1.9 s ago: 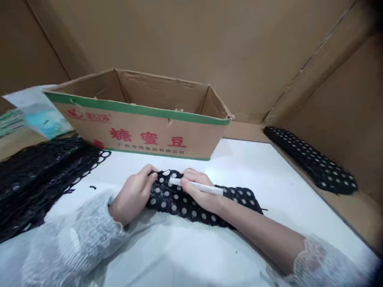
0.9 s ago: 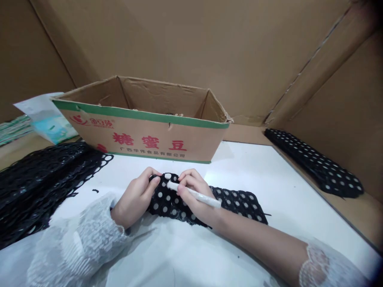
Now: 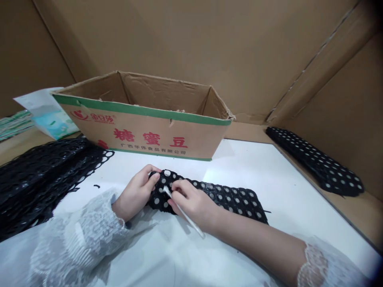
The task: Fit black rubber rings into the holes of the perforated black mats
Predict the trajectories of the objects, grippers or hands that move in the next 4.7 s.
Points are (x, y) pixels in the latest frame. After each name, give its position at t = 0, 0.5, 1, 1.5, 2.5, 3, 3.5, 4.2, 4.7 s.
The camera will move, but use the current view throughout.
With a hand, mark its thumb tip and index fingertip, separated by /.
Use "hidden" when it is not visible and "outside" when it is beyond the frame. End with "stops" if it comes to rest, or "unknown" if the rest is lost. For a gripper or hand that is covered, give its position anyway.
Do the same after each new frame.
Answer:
white pen-style craft knife: (183, 213) (178, 223) (195, 198) (179, 204) (178, 200) (184, 199) (178, 202) (175, 201) (187, 203)
left hand: (160, 173)/(161, 175) (160, 183)/(163, 181) (158, 168)/(159, 169) (159, 168)/(158, 172) (157, 175)/(159, 171) (156, 169)/(158, 170) (156, 170)/(157, 170) (161, 178)/(162, 176) (158, 168)/(158, 171)
right hand: (173, 200)/(174, 202) (170, 198)/(165, 198) (183, 183)/(180, 189) (169, 196)/(171, 196) (167, 188)/(170, 189) (172, 188)/(174, 193) (166, 192)/(172, 195) (166, 186)/(170, 189) (175, 191)/(179, 200)

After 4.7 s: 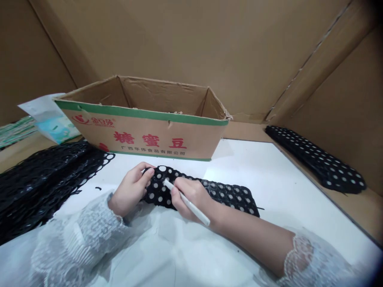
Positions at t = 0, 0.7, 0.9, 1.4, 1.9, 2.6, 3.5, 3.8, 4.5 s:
white pen-style craft knife: (186, 202) (182, 202) (179, 202) (184, 198) (179, 198) (184, 197) (194, 183) (186, 193) (210, 103)
left hand: (157, 169)/(157, 172) (156, 171)/(157, 171) (156, 173)/(157, 172) (157, 172)/(158, 171) (159, 174)/(163, 170) (151, 167)/(148, 169) (153, 184)/(163, 179) (154, 191)/(168, 186) (159, 170)/(157, 166)
right hand: (174, 191)/(178, 199) (169, 191)/(175, 196) (167, 192)/(173, 195) (173, 186)/(178, 195) (168, 188)/(173, 191) (175, 186)/(181, 194) (183, 171)/(177, 160) (165, 191)/(164, 187) (206, 99)/(202, 99)

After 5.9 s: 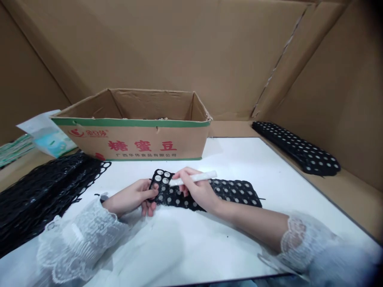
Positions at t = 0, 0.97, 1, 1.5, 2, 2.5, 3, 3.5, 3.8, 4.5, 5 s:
white pen-style craft knife: (193, 178) (189, 185) (188, 185) (192, 180) (189, 184) (190, 181) (190, 184) (189, 185) (187, 183) (187, 180) (187, 179)
left hand: (163, 189)/(156, 193) (163, 189)/(153, 202) (164, 190)/(154, 203) (157, 192)/(149, 199) (158, 192)/(151, 199) (156, 193)/(151, 196) (156, 192)/(154, 196) (155, 191)/(155, 195) (155, 192)/(154, 196) (156, 191)/(150, 197) (157, 190)/(154, 195)
right hand: (182, 171)/(174, 180) (176, 186)/(180, 186) (176, 186)/(179, 187) (180, 180)/(184, 179) (176, 183)/(180, 184) (177, 177)/(182, 180) (173, 185)/(176, 191) (172, 187)/(171, 194) (174, 185)/(168, 191) (175, 181)/(168, 188) (174, 180)/(168, 187)

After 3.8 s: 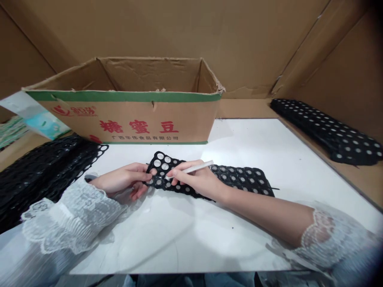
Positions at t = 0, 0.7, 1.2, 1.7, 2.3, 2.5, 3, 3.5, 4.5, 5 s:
white pen-style craft knife: (190, 170) (189, 167) (190, 165) (191, 165) (195, 162) (192, 164) (190, 166) (183, 182) (186, 185) (185, 178)
right hand: (174, 173)/(168, 178) (175, 167)/(168, 175) (174, 167)/(168, 174) (177, 162)/(170, 172) (179, 161)/(170, 171) (179, 158)/(171, 170) (175, 165)/(168, 174) (167, 182)/(158, 180) (168, 184)/(161, 180) (170, 176)/(172, 177)

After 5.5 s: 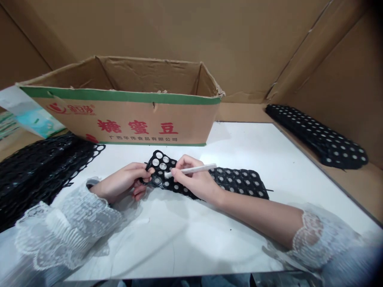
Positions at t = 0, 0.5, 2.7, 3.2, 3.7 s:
white pen-style craft knife: (191, 171) (185, 191) (191, 170) (191, 168) (198, 173)
right hand: (174, 170)/(179, 174) (166, 187)/(172, 186) (177, 167)/(181, 173) (176, 167)/(181, 173) (180, 164)/(174, 167)

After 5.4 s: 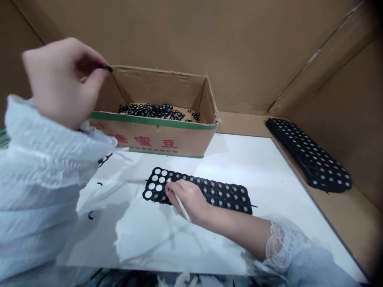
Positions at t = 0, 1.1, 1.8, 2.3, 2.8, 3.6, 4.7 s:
right hand: (170, 193)/(165, 190) (169, 197)/(166, 193) (170, 198)/(174, 197) (169, 201)/(171, 200) (168, 198)/(173, 196) (167, 198)/(171, 201) (167, 196)/(171, 201)

